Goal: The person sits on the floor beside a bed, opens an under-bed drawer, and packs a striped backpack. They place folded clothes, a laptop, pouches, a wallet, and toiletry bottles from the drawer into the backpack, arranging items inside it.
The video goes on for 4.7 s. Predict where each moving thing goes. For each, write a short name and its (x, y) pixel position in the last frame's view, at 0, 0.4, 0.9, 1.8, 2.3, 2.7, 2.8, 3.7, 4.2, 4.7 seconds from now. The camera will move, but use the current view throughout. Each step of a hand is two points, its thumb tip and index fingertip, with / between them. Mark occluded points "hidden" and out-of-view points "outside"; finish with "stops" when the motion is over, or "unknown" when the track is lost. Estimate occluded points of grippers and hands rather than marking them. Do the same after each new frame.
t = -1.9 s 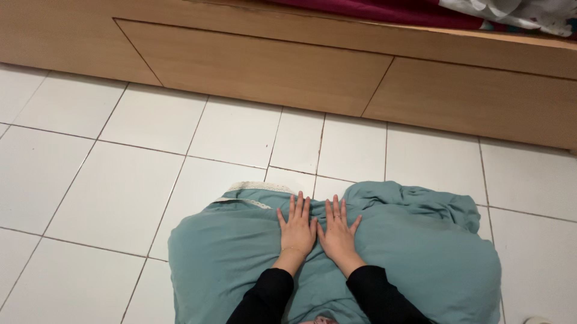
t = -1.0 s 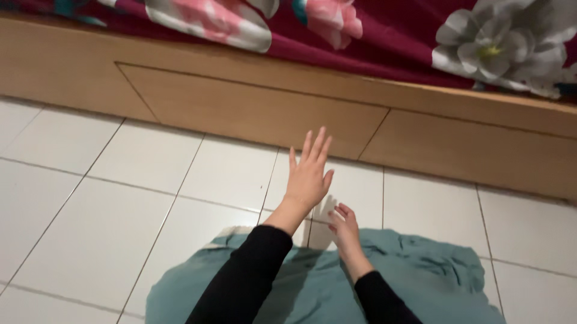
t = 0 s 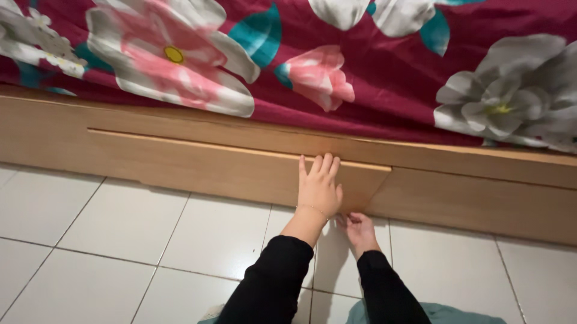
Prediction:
wooden under-bed drawer: (245, 175) (228, 208) (203, 281) outside outside outside stops
navy striped backpack: hidden (287, 160) (287, 160) (287, 160) (287, 160) (283, 204) (286, 201) (289, 214) (284, 225) (281, 234)
left hand: (339, 186)/(335, 155) (342, 210)/(331, 183) (338, 284)/(324, 272) outside outside outside outside (254, 287)/(226, 266) outside/(272, 314) outside
right hand: (353, 212)/(350, 208) (353, 244)/(352, 241) (414, 282)/(427, 275) outside outside/(351, 316) (284, 211)/(284, 197) (292, 210)/(288, 205) (284, 314)/(281, 308) (315, 309)/(313, 292) outside/(327, 323)

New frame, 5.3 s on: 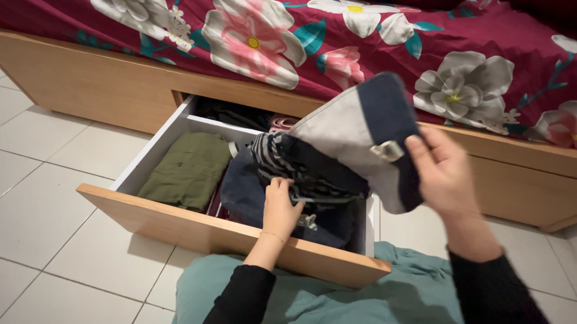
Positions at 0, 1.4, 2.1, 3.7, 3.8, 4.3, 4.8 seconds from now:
navy striped backpack: (307, 180) (319, 171) (328, 176) (467, 96) (495, 106) (470, 196) (448, 199)
left hand: (304, 201)/(294, 179) (246, 215)/(231, 204) (309, 241)/(308, 243) (486, 227)/(497, 215) (548, 233)/(566, 226) (485, 271)/(473, 259) (469, 257)/(458, 246)
right hand: (412, 141)/(403, 136) (522, 80)/(507, 81) (501, 60)/(508, 49) (528, 58)/(510, 49) (545, 64)/(528, 55) (514, 132)/(506, 127) (456, 220)/(455, 229)

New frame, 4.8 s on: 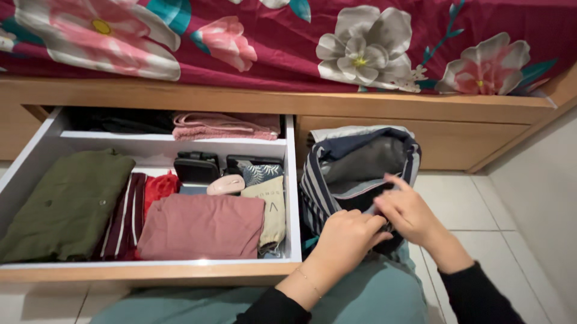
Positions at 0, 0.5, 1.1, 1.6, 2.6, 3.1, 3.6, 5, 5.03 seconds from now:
navy striped backpack: (359, 184) (358, 197) (358, 200) (358, 200) (322, 178) (347, 196) (331, 193) (372, 209) (372, 209)
folded pink garment: (203, 228) (211, 226) (212, 226) (209, 197) (397, 206) (471, 187) (426, 186) (355, 212) (357, 214)
left hand: (391, 239)/(379, 230) (224, 219)/(227, 192) (209, 229)/(214, 203) (205, 190)/(203, 179) (377, 144)/(384, 155) (358, 256)/(368, 250) (342, 253)/(362, 248) (361, 244)/(357, 232) (359, 248)/(354, 236)
right hand: (379, 198)/(380, 208) (388, 225)/(403, 240) (388, 251)/(403, 261) (398, 245)/(403, 244) (427, 222)/(390, 198) (456, 208)/(440, 182) (430, 205)/(432, 165) (379, 227)/(376, 221) (381, 228)/(375, 222)

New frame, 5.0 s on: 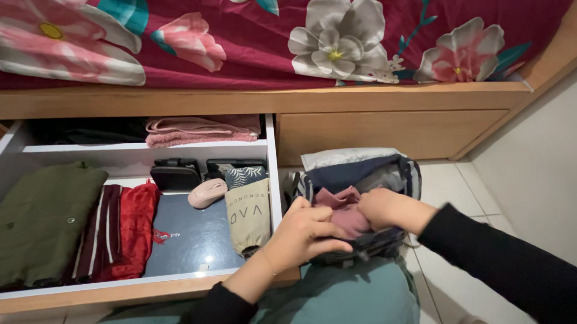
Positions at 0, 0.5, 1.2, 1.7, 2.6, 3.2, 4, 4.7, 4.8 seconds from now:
navy striped backpack: (356, 207) (355, 208) (345, 199) (359, 178) (355, 220) (356, 223) (358, 205) stops
folded pink garment: (343, 211) (350, 204) (340, 225) (340, 225) (340, 225) (340, 225) hidden hidden hidden
beige drawstring pouch: (248, 217) (248, 217) (248, 217) (248, 217) (248, 218) (253, 209) outside outside outside
left hand: (344, 252)/(338, 239) (308, 162)/(310, 158) (316, 209)/(317, 199) (329, 198)/(327, 198) (257, 192)/(240, 184) (264, 206)/(243, 200) outside outside (52, 313)/(28, 300)
right hand: (369, 223)/(363, 216) (376, 225)/(374, 224) (385, 191)/(381, 175) (399, 125)/(402, 117) (391, 174)/(395, 167) (386, 181)/(392, 175) outside/(132, 316) outside (173, 272)/(166, 269)

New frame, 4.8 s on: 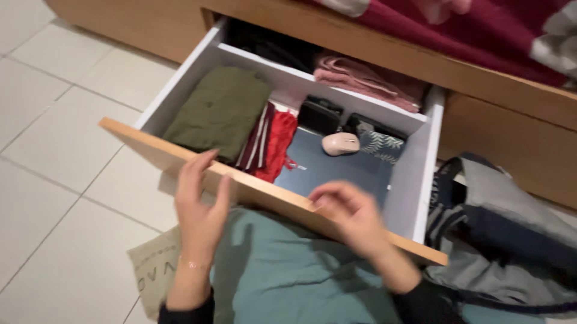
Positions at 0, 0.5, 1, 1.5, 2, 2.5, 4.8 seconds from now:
navy striped backpack: (500, 234) (500, 234) (500, 234) (500, 234) (500, 234) (500, 234) (486, 237)
dark blue laptop: (338, 171) (331, 179) (330, 176) (320, 187) (323, 173) (341, 160) hidden
pink computer mouse: (341, 143) (341, 143) (341, 143) (341, 143) (344, 133) (389, 129) hidden
blue leaf-patterned pouch: (381, 146) (381, 146) (381, 146) (381, 146) (388, 137) (371, 129) (563, 178)
left hand: (226, 186)/(214, 166) (298, 168)/(293, 168) (285, 163)/(279, 166) (288, 159)/(281, 170) (298, 150)/(287, 161) (322, 142)/(319, 138) (514, 192)/(526, 186)
right hand: (324, 202)/(318, 196) (378, 181)/(377, 179) (342, 217)/(338, 202) (336, 173)/(336, 152) (347, 153)/(344, 123) (375, 143)/(400, 125) unknown

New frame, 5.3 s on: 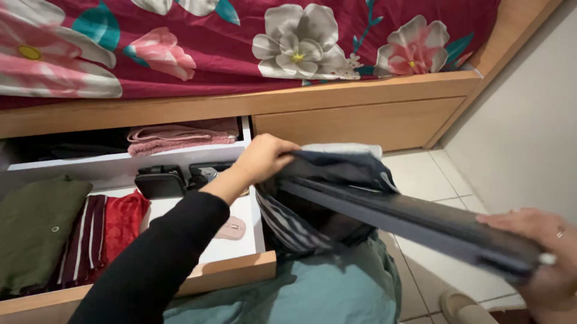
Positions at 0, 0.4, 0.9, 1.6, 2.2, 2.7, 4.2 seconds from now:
navy striped backpack: (325, 202) (331, 213) (322, 192) (332, 208) (339, 206) (329, 196) (320, 180)
dark blue laptop: (410, 223) (381, 218) (359, 189) (342, 189) (336, 200) (331, 169) (331, 169)
left hand: (294, 159)/(301, 150) (332, 184)/(336, 176) (330, 261)/(340, 240) (349, 226)/(350, 222) (304, 225)/(303, 224) (293, 193)/(294, 192) (260, 252)/(255, 234)
right hand: (476, 235)/(490, 222) (407, 223)/(407, 207) (361, 199)/(367, 178) (345, 199)/(355, 181) (340, 210)/(343, 195) (332, 232)/(336, 212) (333, 222)/(327, 213)

